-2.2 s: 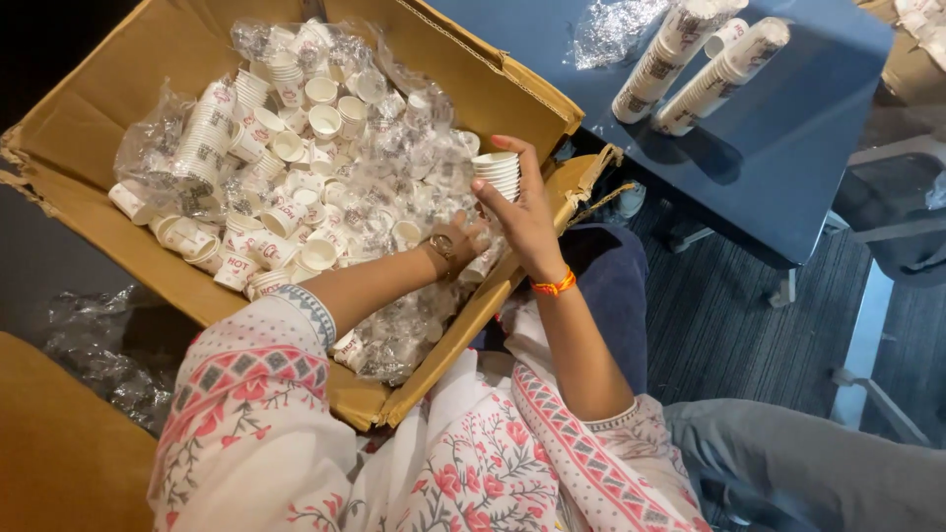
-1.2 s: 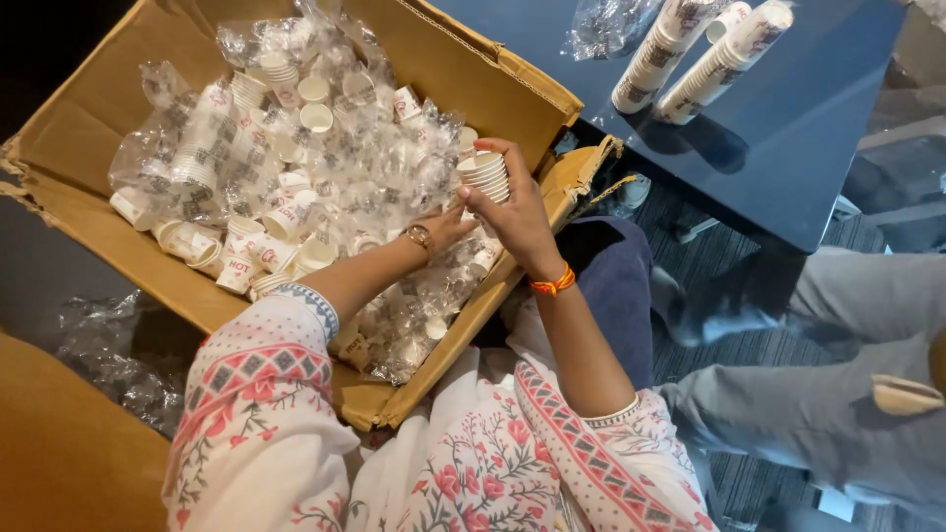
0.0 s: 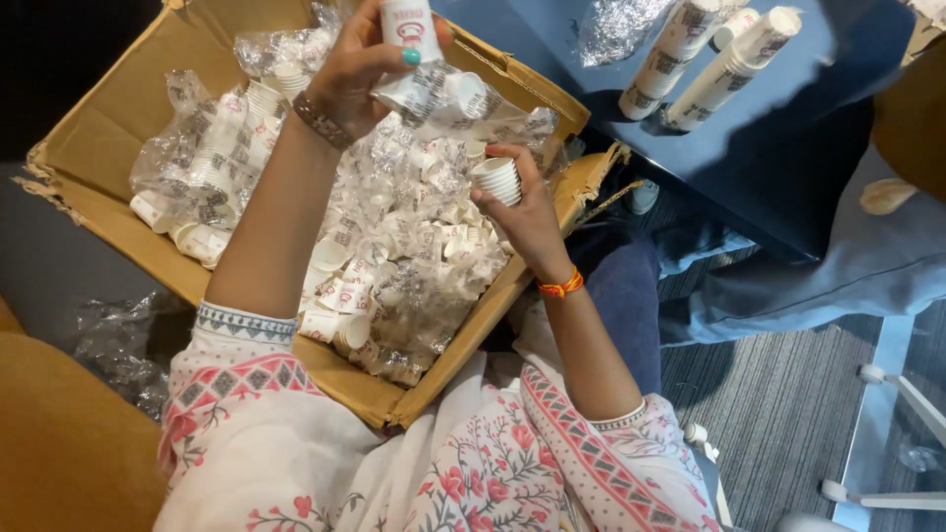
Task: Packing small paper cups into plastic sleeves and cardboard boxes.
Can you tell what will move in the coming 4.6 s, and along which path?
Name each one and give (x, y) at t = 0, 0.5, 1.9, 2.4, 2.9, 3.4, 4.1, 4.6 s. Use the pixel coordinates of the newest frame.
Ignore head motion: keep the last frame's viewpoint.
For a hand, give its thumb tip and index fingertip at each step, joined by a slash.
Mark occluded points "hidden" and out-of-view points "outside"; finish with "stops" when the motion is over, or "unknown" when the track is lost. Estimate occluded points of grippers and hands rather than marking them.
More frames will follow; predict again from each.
stack of small white paper cups: (498, 182) (553, 164) (504, 188) (508, 180) (487, 190) stops
short stack of red-printed paper cups: (409, 37) (384, 130) hidden hidden hidden hidden hidden hidden
crumpled clear plastic wrappers: (399, 192) (399, 192) (399, 192) (399, 192) (446, 261) (359, 111) (347, 170) (347, 170)
left hand: (413, 64)/(425, 11) (393, 160)/(427, 110) (499, 174)/(560, 121) (469, 141)/(492, 93) (483, 270)/(491, 235) (390, 116)/(390, 100) (453, 239)/(442, 224) (464, 264)/(483, 255)
right hand: (473, 193)/(489, 155) (531, 161)/(554, 136) (475, 199)/(510, 135) (484, 184)/(504, 145) (466, 203)/(478, 163) stops

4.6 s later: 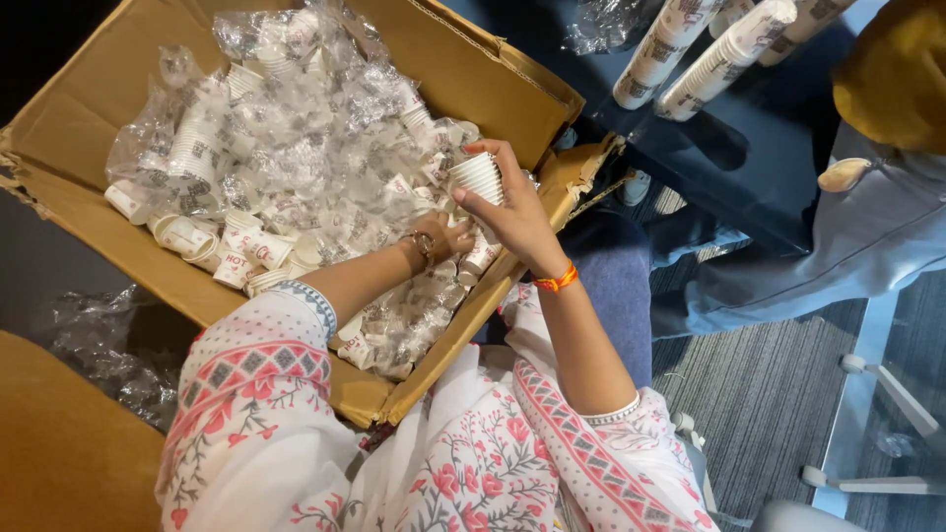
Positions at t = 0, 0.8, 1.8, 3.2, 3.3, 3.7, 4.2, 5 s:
crumpled clear plastic wrappers: (328, 155) (328, 155) (328, 155) (328, 155) (328, 155) (262, 133) hidden hidden
left hand: (451, 251)/(470, 241) (452, 278)/(464, 259) (439, 181)/(451, 164) (471, 110)/(482, 126) (486, 121)/(494, 143) (305, 111)/(250, 76) (478, 212)/(459, 172) (394, 172)/(395, 154)
right hand: (455, 195)/(468, 153) (457, 196)/(471, 153) (461, 204)/(478, 123) (457, 204)/(497, 109) (461, 201)/(497, 112) (455, 204)/(474, 122) (457, 207)/(467, 125) (459, 200)/(481, 120)

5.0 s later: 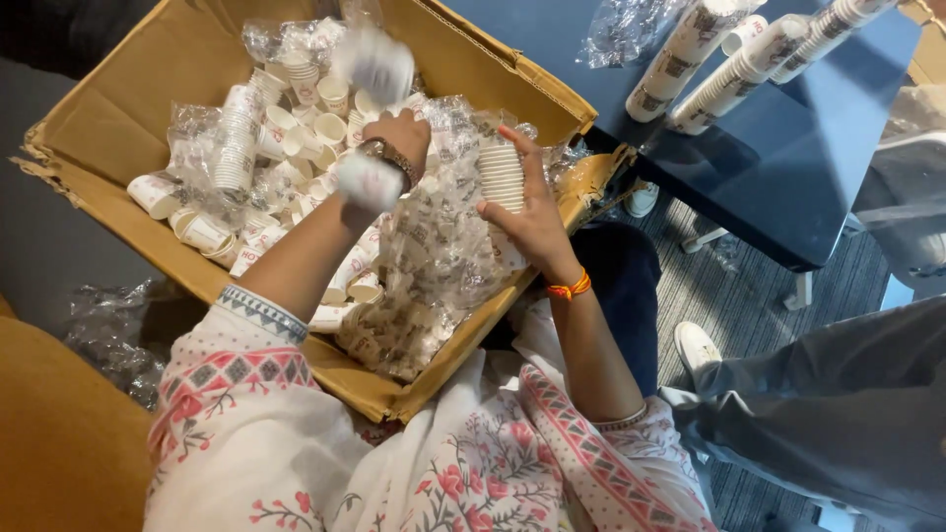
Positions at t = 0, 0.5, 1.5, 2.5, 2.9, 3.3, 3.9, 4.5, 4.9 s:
stack of small white paper cups: (503, 189) (503, 187) (486, 183) (491, 188) (502, 130) (555, 157) (541, 162) (558, 165) (564, 155)
left hand: (413, 177)/(415, 159) (421, 202)/(425, 183) (480, 126)/(481, 126) (507, 153)/(510, 144) (471, 85)/(476, 96) (506, 131)/(524, 186) (477, 210)/(488, 182) (507, 206)/(531, 164) (493, 200)/(497, 191)
right hand: (477, 206)/(504, 128) (476, 212)/(497, 134) (468, 220)/(492, 131) (473, 210)/(508, 120) (519, 170)/(555, 116) (506, 182)/(523, 147) (498, 188)/(511, 159) (517, 189)/(527, 151) (512, 192)/(527, 147)

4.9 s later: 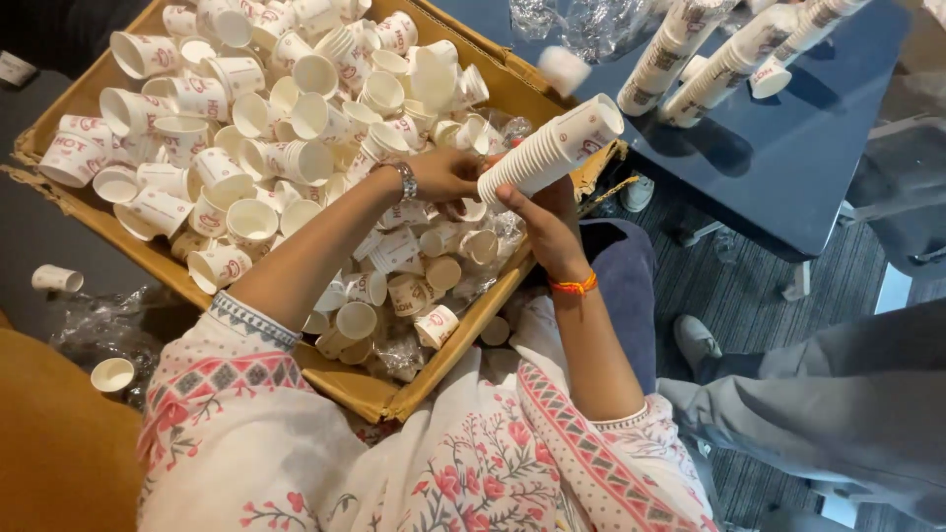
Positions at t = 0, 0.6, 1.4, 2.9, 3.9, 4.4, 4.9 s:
stack of small white paper cups: (550, 151) (545, 155) (569, 152) (790, 129) stops
clear plastic sleeve: hidden hidden hidden hidden (786, 212) (716, 196) (722, 277)
left hand: (484, 198)/(489, 189) (491, 275)/(478, 257) (505, 191)/(515, 202) (502, 191)/(512, 175) (735, 221)/(780, 158) (684, 139)/(677, 143) (672, 161)/(677, 176)
right hand: (501, 190)/(515, 144) (497, 193)/(515, 151) (522, 187)/(536, 145) (738, 186)/(786, 176) (826, 238)/(842, 235) (765, 239)/(785, 232) (773, 239)/(763, 222)

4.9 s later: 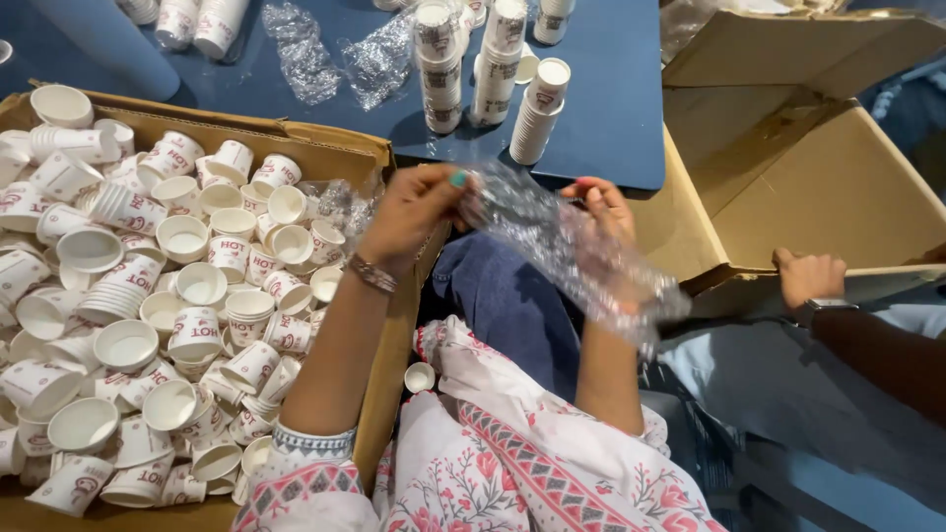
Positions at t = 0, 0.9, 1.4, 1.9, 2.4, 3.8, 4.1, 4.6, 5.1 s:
stack of small white paper cups: (538, 112) (538, 112) (538, 112) (539, 102) (627, 211) (556, 240) (544, 250) (549, 175) (540, 104)
clear plastic sleeve: (569, 248) (537, 224) outside (542, 92) (630, 217) (552, 245) (538, 253) (549, 177) (537, 106)
left hand: (460, 180)/(475, 188) (527, 141)/(531, 152) (514, 54)/(517, 73) (502, 130)/(493, 134) (571, 154)/(558, 159) (534, 173)/(532, 176) (543, 180)/(541, 176) (488, 135)/(476, 119) (469, 113)/(397, 59)
right hand: (595, 191)/(583, 180) (579, 188)/(571, 150) (576, 63)/(580, 47) (545, 149)/(548, 141) (548, 203)/(554, 192) (551, 220)/(560, 183) (544, 218)/(555, 194) (523, 183)/(534, 152) (503, 118)/(533, 86)

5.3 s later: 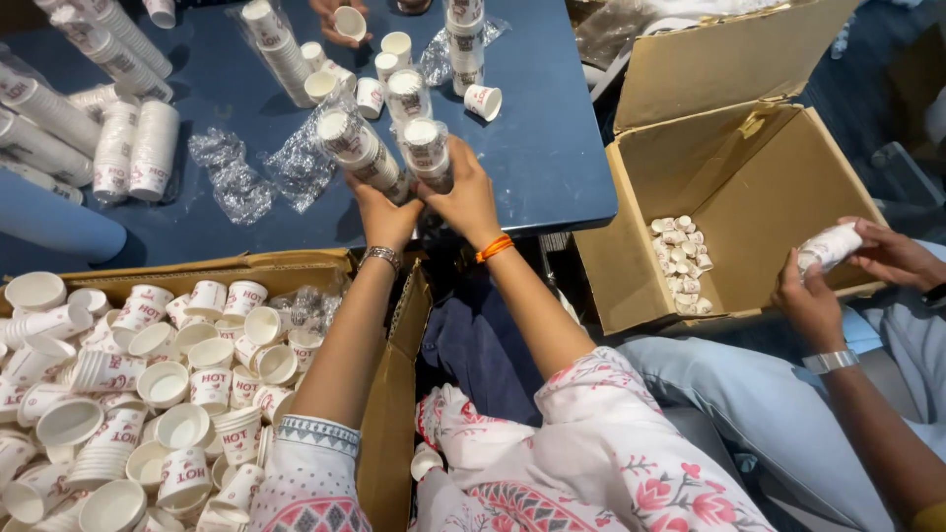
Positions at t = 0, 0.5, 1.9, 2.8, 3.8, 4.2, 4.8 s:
stack of small white paper cups: (427, 155) (434, 106) (454, 114) stops
clear plastic sleeve: (427, 155) (434, 106) (454, 114) stops
sleeved stack of printed cups: (362, 154) (384, 101) (418, 119) stops
sleeved stack of printed cups: (409, 100) (409, 43) hidden hidden hidden hidden hidden
small white paper cup: hidden hidden (302, 336) (303, 338) (290, 345) (304, 348) (309, 354)
left hand: (419, 194)/(338, 161) (424, 162)/(365, 122) (336, 407)/(318, 370) (322, 394)/(310, 360) (314, 376)/(262, 325) (318, 373)/(293, 344) (324, 378)/(286, 322)
right hand: (414, 182)/(444, 135) (429, 157)/(467, 98) (328, 371)/(302, 339) (329, 372)/(307, 345) (293, 362)/(309, 345) (290, 375)/(323, 354) (303, 378)/(314, 348)

